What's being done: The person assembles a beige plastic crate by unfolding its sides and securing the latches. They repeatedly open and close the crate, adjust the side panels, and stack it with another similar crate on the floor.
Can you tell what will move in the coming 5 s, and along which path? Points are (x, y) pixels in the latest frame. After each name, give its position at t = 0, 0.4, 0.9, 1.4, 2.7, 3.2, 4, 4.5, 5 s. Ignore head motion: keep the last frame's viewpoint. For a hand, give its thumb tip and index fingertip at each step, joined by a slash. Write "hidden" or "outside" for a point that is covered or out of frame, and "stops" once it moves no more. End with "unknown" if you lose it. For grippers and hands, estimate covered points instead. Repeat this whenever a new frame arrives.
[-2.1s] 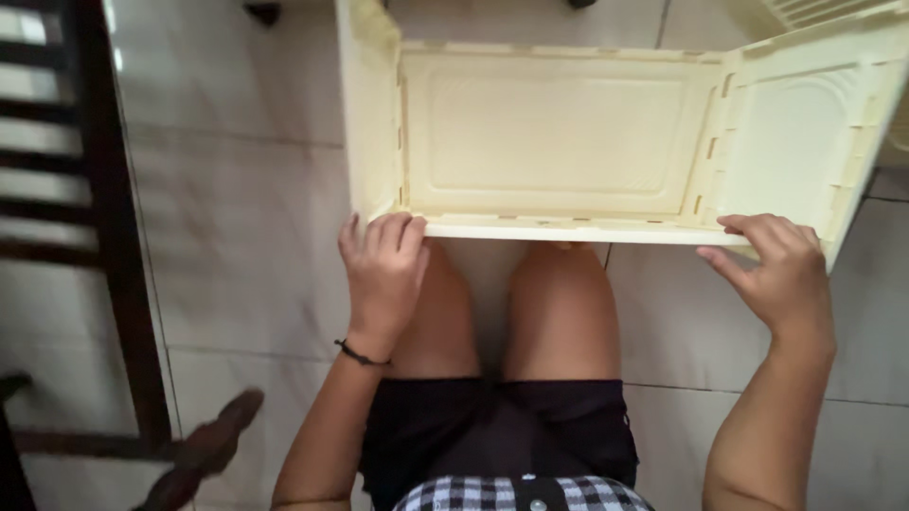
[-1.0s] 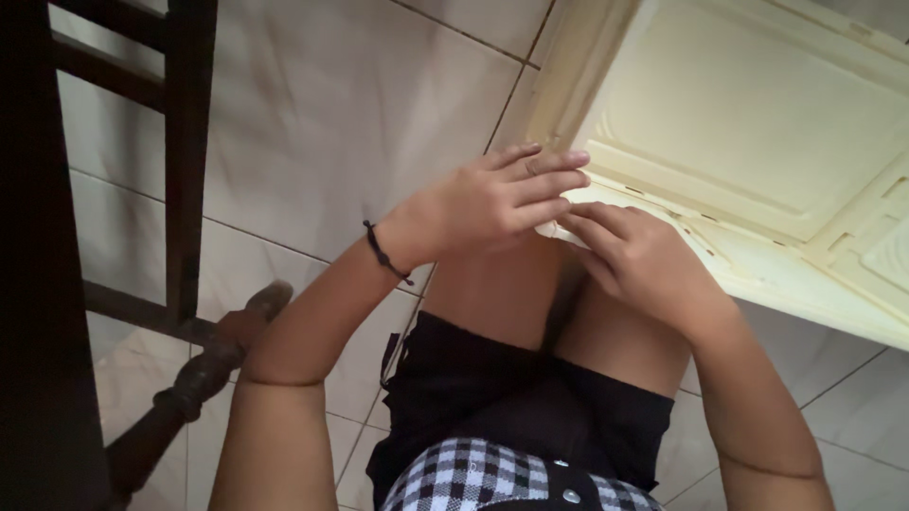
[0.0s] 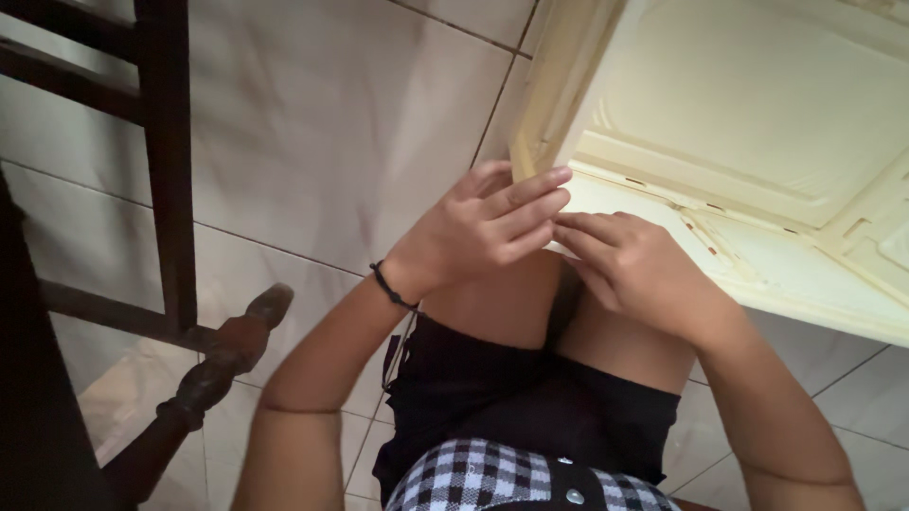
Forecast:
beige folding plastic crate: (739, 135) (757, 143) (749, 160) (770, 166) (764, 170) (773, 175) (766, 190) (767, 180) (726, 145)
left hand: (540, 222)/(537, 222) (522, 199)/(572, 200) (521, 216)/(556, 223) (506, 242)/(568, 237) (835, 334)/outside (821, 329)/(894, 332) (851, 385)/(832, 307) (883, 369)/(825, 292) (887, 334)/(816, 279)
right hand: (573, 264)/(557, 230) (619, 236)/(583, 190) (592, 233)/(549, 213) (697, 231)/(673, 170) (894, 350)/outside (865, 340)/outside (832, 309)/(860, 296) (834, 304)/(855, 289) (824, 281)/(845, 257)

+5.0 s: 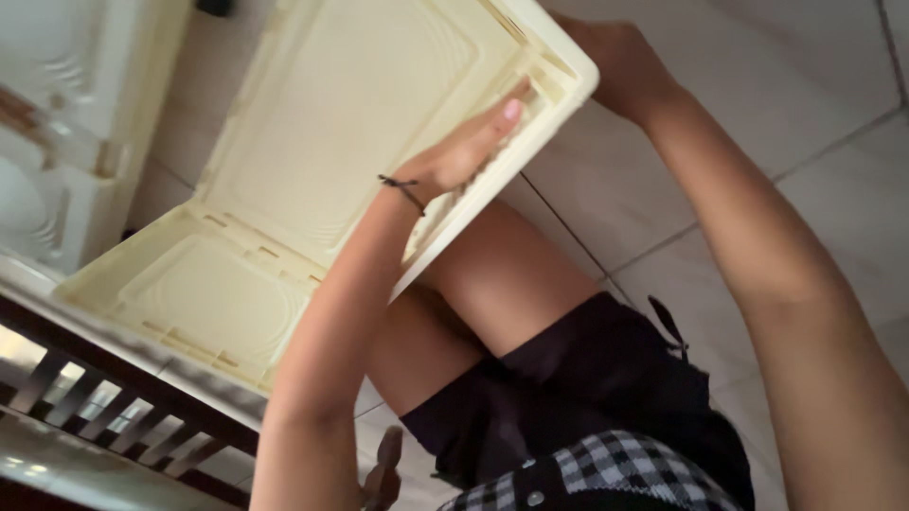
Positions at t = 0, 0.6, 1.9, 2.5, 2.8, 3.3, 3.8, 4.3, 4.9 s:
beige folding plastic crate: (355, 163) (329, 123) (231, 119) (249, 114) (231, 151) (258, 183) (269, 158) (317, 121) (301, 130)
left hand: (517, 108)/(524, 87) (189, 284)/(96, 309) (338, 328)/(308, 325) (527, 210)/(514, 172) (530, 257)/(527, 194) (235, 367)/(165, 361) (242, 326)/(197, 313) (241, 320)/(197, 309) (246, 310)/(208, 301)
right hand: (555, 59)/(537, 29) (537, 113)/(557, 58) (200, 22)/outside (83, 13)/outside (75, 69)/(68, 38) (123, 143)/(130, 163) (145, 149)/(65, 134) (293, 157)/(265, 141) (272, 170)/(249, 150)

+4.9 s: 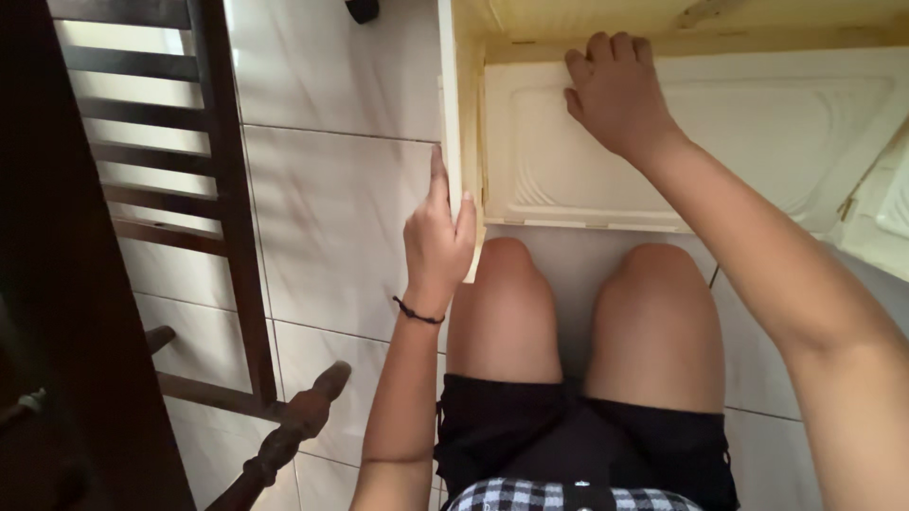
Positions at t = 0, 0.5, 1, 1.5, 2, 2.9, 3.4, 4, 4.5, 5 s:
beige folding plastic crate: (689, 121) (684, 128) (668, 184) (648, 206) (650, 205) (657, 215) (740, 254) (686, 189) (742, 202) (758, 190)
left hand: (467, 196)/(431, 145) (454, 256)/(450, 218) (482, 290)/(495, 263) (474, 276)/(489, 274) (477, 259)/(479, 251) (475, 265)/(496, 241) (398, 308)/(398, 290) (859, 359)/outside (827, 330)/(896, 330) (890, 348)/(851, 283)
right hand: (574, 96)/(584, 61) (582, 214)/(592, 186) (532, 309)/(515, 287) (538, 326)/(507, 298) (539, 337)/(514, 270) (540, 286)/(498, 283) (908, 339)/(893, 273) outside outside (875, 316)/outside

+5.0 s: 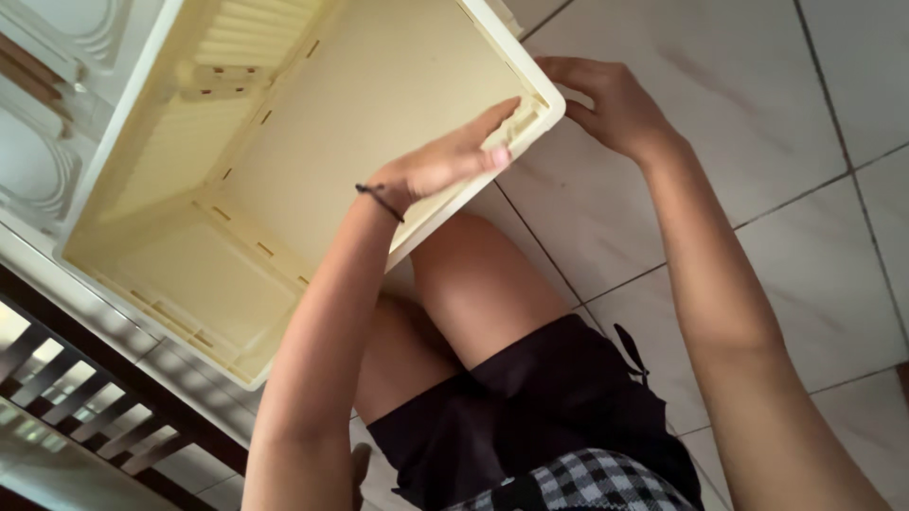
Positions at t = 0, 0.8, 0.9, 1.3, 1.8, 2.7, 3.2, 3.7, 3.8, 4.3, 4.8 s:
beige folding plastic crate: (313, 156) (328, 160) (320, 153) (300, 133) (312, 109) (407, 50) (577, 5) (699, 23) (717, 20) (852, 36) (865, 3)
left hand: (509, 150)/(513, 102) (507, 104)/(518, 113) (469, 103)/(488, 101) (264, 276)/(206, 268) (270, 276)/(240, 260) (271, 243)/(223, 201) (399, 223)/(333, 181) (567, 251)/(495, 215) (584, 249)/(512, 219) (657, 287)/(670, 262) (534, 267)/(566, 246)
right hand: (551, 107)/(530, 67) (552, 89)/(534, 67) (559, 97)/(549, 62) (554, 145)/(542, 114) (467, 136)/(447, 115) (557, 131)/(556, 117) (737, 114)/(743, 104) (753, 168)/(829, 137) (709, 189)/(809, 167) (837, 213)/outside outside

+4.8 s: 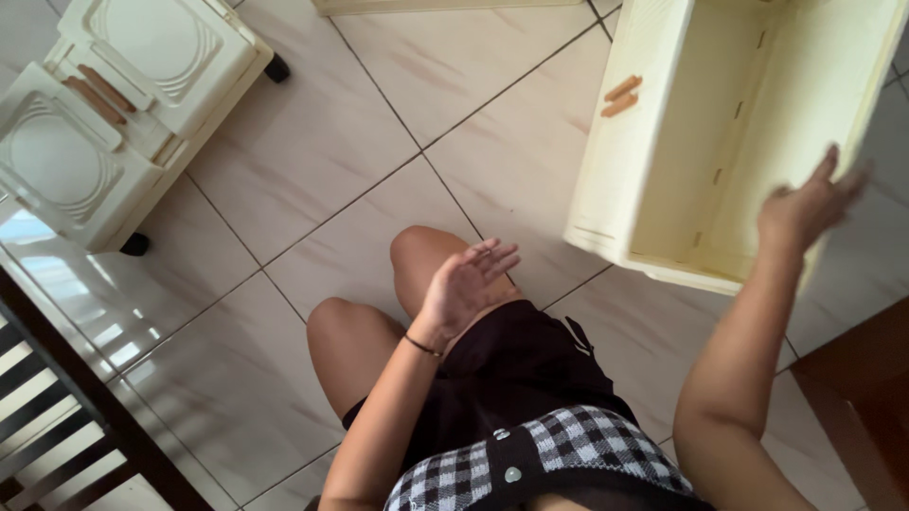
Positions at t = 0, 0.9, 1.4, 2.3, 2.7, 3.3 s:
beige folded crate with black wheels: (114, 111) (114, 111) (60, 37) (209, 106) (238, 114) (251, 136)
left hand: (470, 252)/(500, 242) (145, 196)/(139, 194) (63, 162)/outside (187, 230)/(130, 254) (227, 221)/(167, 242) (275, 171)/(214, 159)
right hand: (785, 185)/(830, 142) (374, 83)/(362, 42) outside (333, 69)/(325, 8) (296, 111)/(291, 56) (312, 138)/(314, 123)

